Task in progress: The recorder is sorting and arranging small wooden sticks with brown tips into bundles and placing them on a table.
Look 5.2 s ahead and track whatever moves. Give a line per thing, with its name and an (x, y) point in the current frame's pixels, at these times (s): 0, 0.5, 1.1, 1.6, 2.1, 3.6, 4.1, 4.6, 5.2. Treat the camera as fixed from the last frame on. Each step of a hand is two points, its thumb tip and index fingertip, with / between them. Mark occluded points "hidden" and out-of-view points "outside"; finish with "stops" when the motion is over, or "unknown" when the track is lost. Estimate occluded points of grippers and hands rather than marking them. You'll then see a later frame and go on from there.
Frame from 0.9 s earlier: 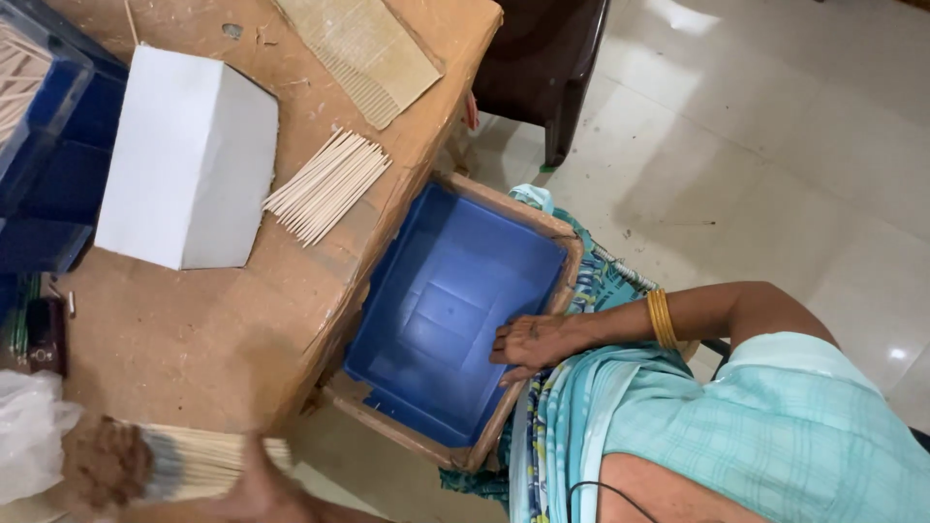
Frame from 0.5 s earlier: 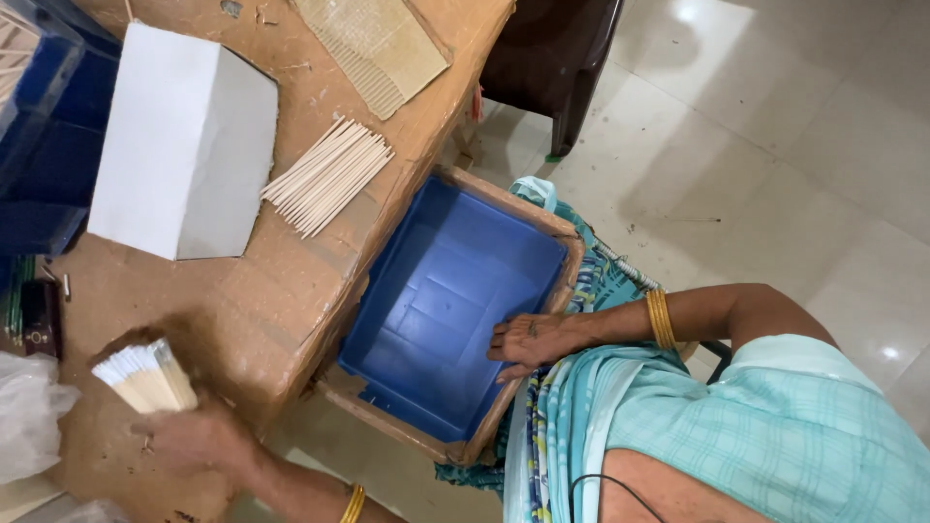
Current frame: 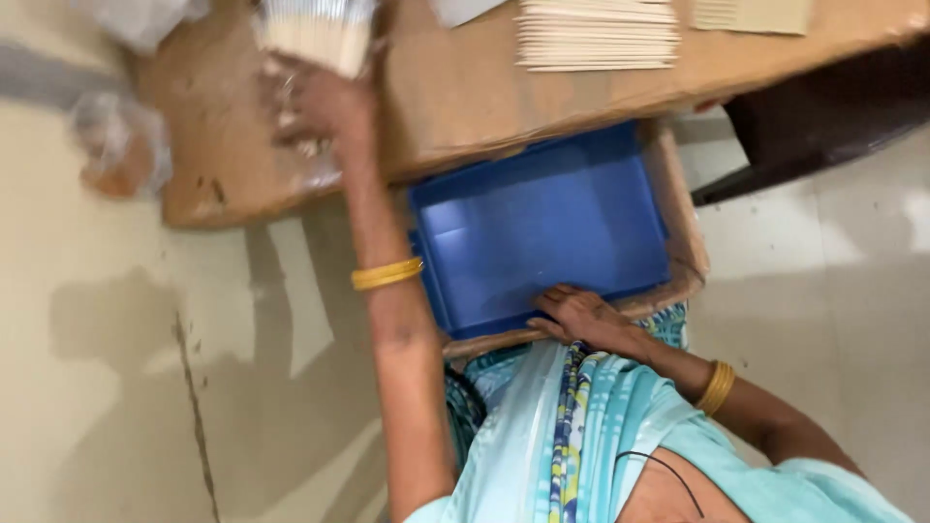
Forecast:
bundle of brown-tipped wooden sticks: (317, 32) (311, 118) (251, 116) stops
blue plastic tray with brown taped rim: (545, 232) (532, 256) (484, 243) (500, 265) (504, 270) hidden hidden hidden (593, 202)
left hand: (377, 56)/(257, 65) (368, 46)/(271, 54) (325, 77)/(290, 34) (344, 143)/(329, 132) (380, 124)/(368, 119) (441, 250)/(433, 221) (435, 245)/(427, 215) (441, 221)/(437, 194) (522, 285)/(528, 276)
right hand: (533, 325)/(535, 303) (584, 348)/(566, 316) (587, 298)/(573, 279) (590, 321)/(586, 310) (596, 335)/(570, 312) unknown

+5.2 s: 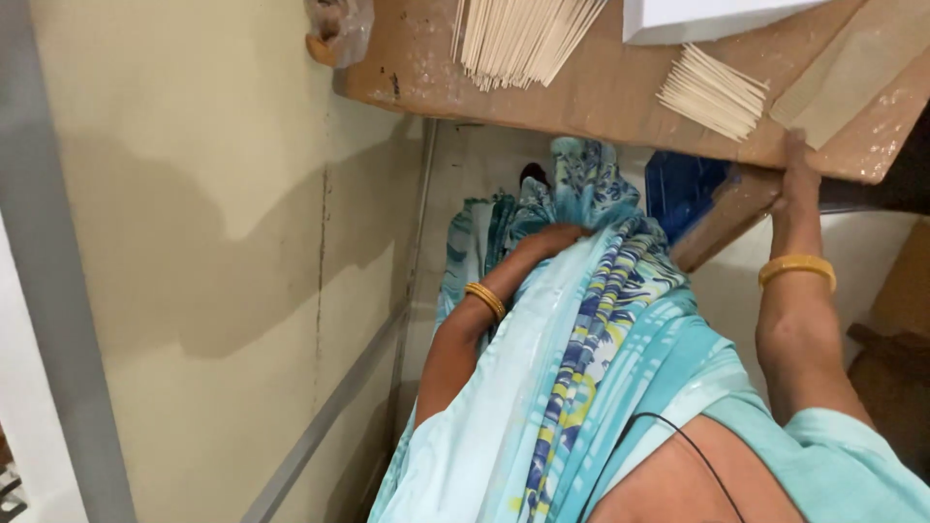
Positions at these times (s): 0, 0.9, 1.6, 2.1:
blue plastic tray with brown taped rim: (705, 203) (737, 200) (718, 178) (630, 229)
left hand: (588, 241)/(597, 236) (483, 283)/(488, 280) (477, 209)/(476, 211) (589, 36)/(590, 33)
right hand: (798, 128)/(779, 127) (855, 124)/(839, 141) (767, 113)/(732, 132) (612, 199)/(616, 200)

